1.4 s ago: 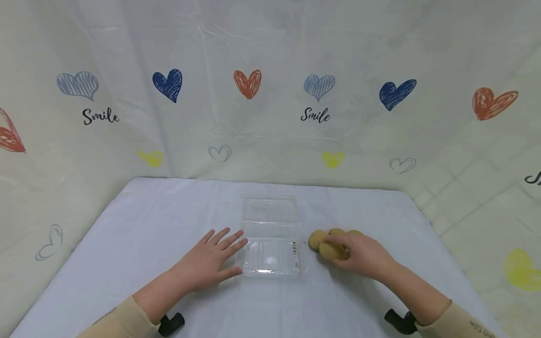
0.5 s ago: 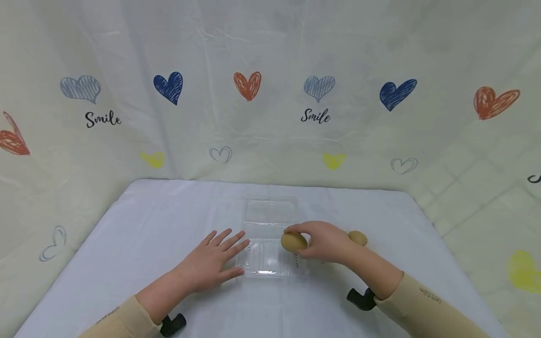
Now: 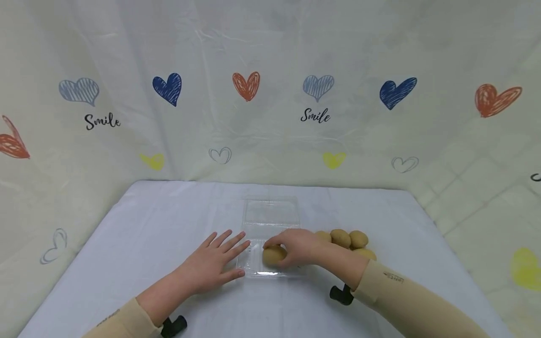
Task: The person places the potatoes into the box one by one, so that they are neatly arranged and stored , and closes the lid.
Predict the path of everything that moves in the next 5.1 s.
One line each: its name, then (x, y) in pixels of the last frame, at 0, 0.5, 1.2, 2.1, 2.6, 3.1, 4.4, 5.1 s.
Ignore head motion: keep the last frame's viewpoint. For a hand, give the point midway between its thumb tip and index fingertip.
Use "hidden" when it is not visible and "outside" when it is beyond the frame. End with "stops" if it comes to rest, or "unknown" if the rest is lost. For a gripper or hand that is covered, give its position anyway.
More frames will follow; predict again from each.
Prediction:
oval yellow potato: (275, 255) (273, 255) (264, 261) (256, 263) stops
small yellow potato: (322, 238) (322, 238) (322, 238) (322, 238) (322, 238) (322, 238) (319, 228) (282, 242)
right hand: (278, 258) (281, 255) (272, 261) (268, 258) (304, 237) (329, 237) (325, 231) (289, 246)

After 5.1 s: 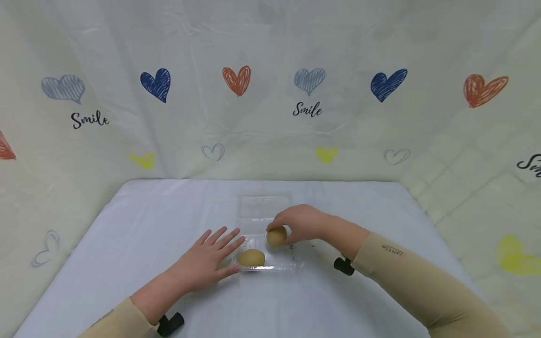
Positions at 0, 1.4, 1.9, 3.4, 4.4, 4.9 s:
small yellow potato: (276, 237) (263, 240) (260, 241) (251, 239) stops
right hand: (284, 240) (277, 238) (270, 240) (283, 228) (343, 228) (338, 234)

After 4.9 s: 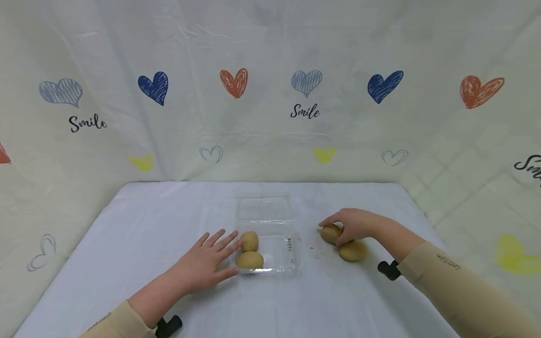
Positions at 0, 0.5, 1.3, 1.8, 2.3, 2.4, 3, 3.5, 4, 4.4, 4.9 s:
round brownish potato: (331, 233) (332, 232) (319, 222) (290, 231) (272, 241) (271, 241) (267, 241) stops
right hand: (336, 236) (337, 237) (323, 225) (294, 236) (277, 246) (276, 246) (272, 245) stops

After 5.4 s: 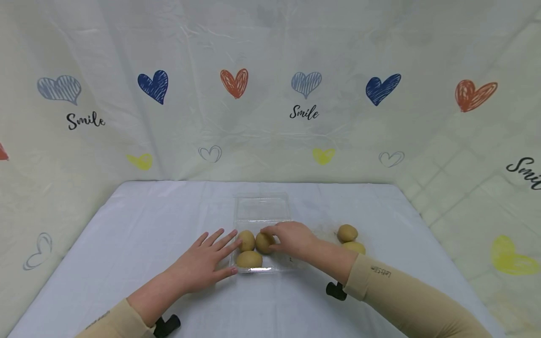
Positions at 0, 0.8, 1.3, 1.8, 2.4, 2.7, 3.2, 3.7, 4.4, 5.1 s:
oval yellow potato: (353, 249) (353, 249) (353, 249) (353, 249) (353, 249) (357, 253) (356, 254) (355, 255) (349, 250) (305, 241)
right hand: (272, 243) (277, 238) (304, 229) (355, 240) (362, 255) (363, 256) (357, 257) (358, 259) (352, 253) (309, 244)

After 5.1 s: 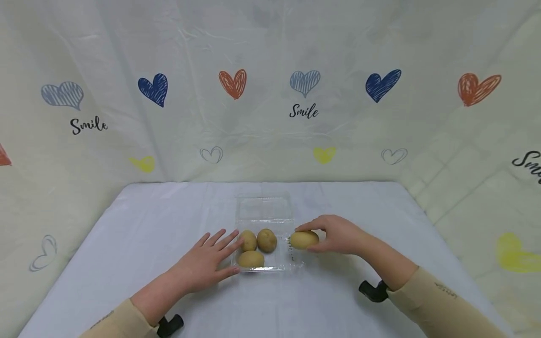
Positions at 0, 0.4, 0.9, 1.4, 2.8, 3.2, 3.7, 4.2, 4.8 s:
oval yellow potato: (303, 240) (287, 245) (281, 257) stops
small round potato: (353, 234) (353, 234) (353, 234) (353, 234) (353, 234) (353, 234) (354, 237) (353, 238) (338, 228)
right hand: (309, 243) (292, 249) (286, 261) (289, 258) (328, 232) (359, 232) (360, 237) (358, 240) (344, 230)

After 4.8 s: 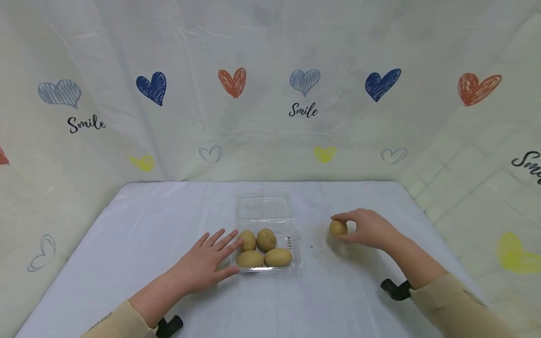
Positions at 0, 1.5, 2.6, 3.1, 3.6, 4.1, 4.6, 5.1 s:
small round potato: (338, 228) (285, 240) stops
right hand: (343, 229) (289, 242) (303, 226) (301, 222) (299, 221) (300, 213) (303, 214) (308, 224)

